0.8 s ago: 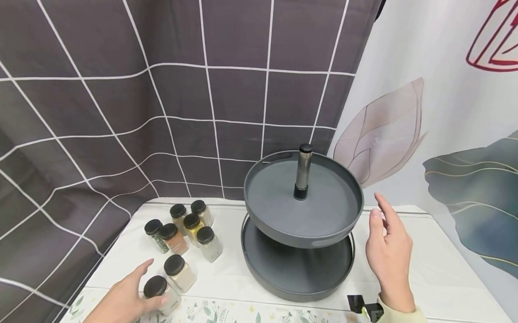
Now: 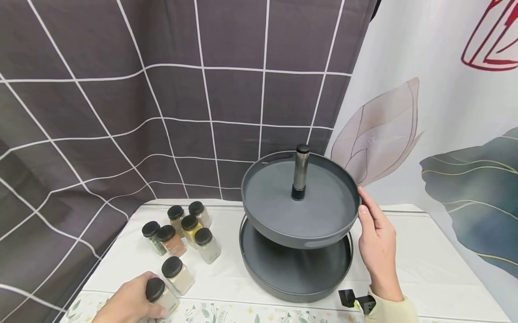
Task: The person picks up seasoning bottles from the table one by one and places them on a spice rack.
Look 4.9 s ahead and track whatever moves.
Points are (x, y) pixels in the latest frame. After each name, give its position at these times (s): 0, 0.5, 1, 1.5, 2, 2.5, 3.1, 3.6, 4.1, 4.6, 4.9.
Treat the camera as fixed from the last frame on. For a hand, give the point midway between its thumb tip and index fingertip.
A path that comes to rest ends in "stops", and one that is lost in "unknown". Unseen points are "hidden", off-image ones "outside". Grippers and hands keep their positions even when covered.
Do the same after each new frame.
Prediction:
black-capped jar of white seasoning: (163, 297) (159, 297) (151, 293) (145, 286) (143, 265) (138, 245) (164, 203) (190, 178) (220, 165) (242, 161) (251, 166)
left hand: (164, 300) (157, 302) (150, 293) (143, 283) (140, 264) (133, 243) (161, 202) (187, 177) (217, 163) (240, 160) (250, 164)

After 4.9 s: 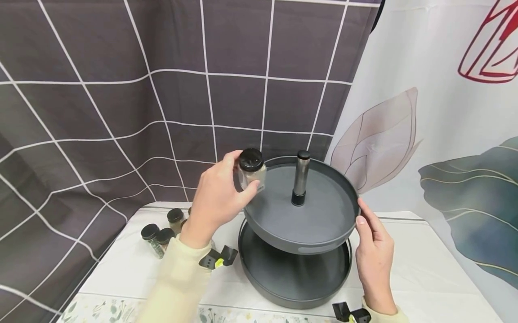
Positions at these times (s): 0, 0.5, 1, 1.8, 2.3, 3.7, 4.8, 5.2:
black-capped jar of white seasoning: (253, 170) (258, 178) (259, 181) (257, 181) (256, 180) (259, 172) stops
left hand: (252, 168) (259, 174) (260, 177) (256, 176) (254, 173) (181, 205) (173, 243) (180, 256)

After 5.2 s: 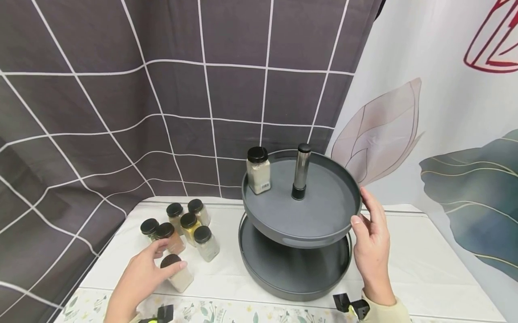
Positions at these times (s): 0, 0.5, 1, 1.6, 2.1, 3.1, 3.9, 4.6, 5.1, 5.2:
black-capped jar of beige seasoning: (177, 273) (176, 272) (176, 272) (177, 271) (176, 272) (177, 262) (182, 248) (182, 229) (191, 214) (193, 210)
left hand: (180, 251) (180, 265) (181, 273) (179, 273) (178, 273) (182, 266) (183, 252) (182, 231) (189, 215) (190, 210)

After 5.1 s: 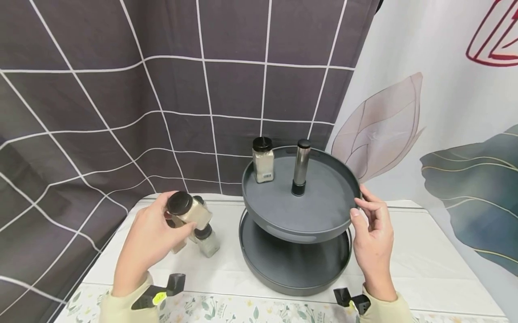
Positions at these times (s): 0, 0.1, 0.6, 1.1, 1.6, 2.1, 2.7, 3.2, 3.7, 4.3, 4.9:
black-capped jar of beige seasoning: (189, 211) (191, 207) (197, 185) (216, 167) (237, 164) (250, 169) (255, 172) stops
left hand: (189, 211) (191, 207) (197, 186) (215, 168) (236, 165) (250, 170) (257, 170) (261, 172) (260, 172) (259, 170) (227, 168)

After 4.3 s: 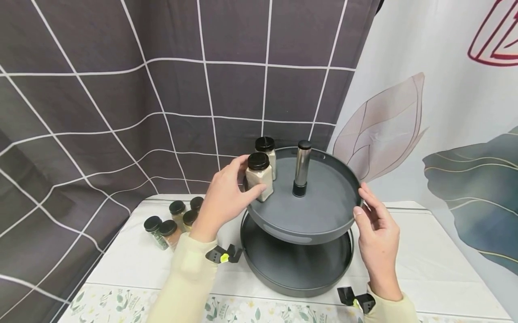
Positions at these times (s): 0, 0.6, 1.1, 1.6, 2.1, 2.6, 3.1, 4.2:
left hand: (260, 171) (228, 169) (204, 184) (174, 200) (160, 215) (165, 222) (168, 225) (169, 233)

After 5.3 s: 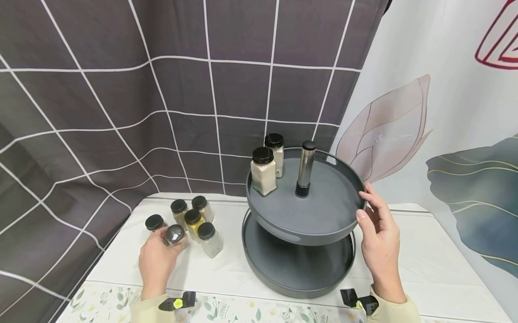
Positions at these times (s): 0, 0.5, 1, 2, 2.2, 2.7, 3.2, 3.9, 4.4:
black-capped jar of orange-brown spice: (176, 237) (177, 237) (173, 233) (169, 220) (173, 215) (188, 199) (199, 181) (220, 169) (238, 164)
left hand: (177, 238) (176, 240) (169, 236) (168, 220) (170, 215) (186, 199) (199, 181) (220, 166) (239, 162)

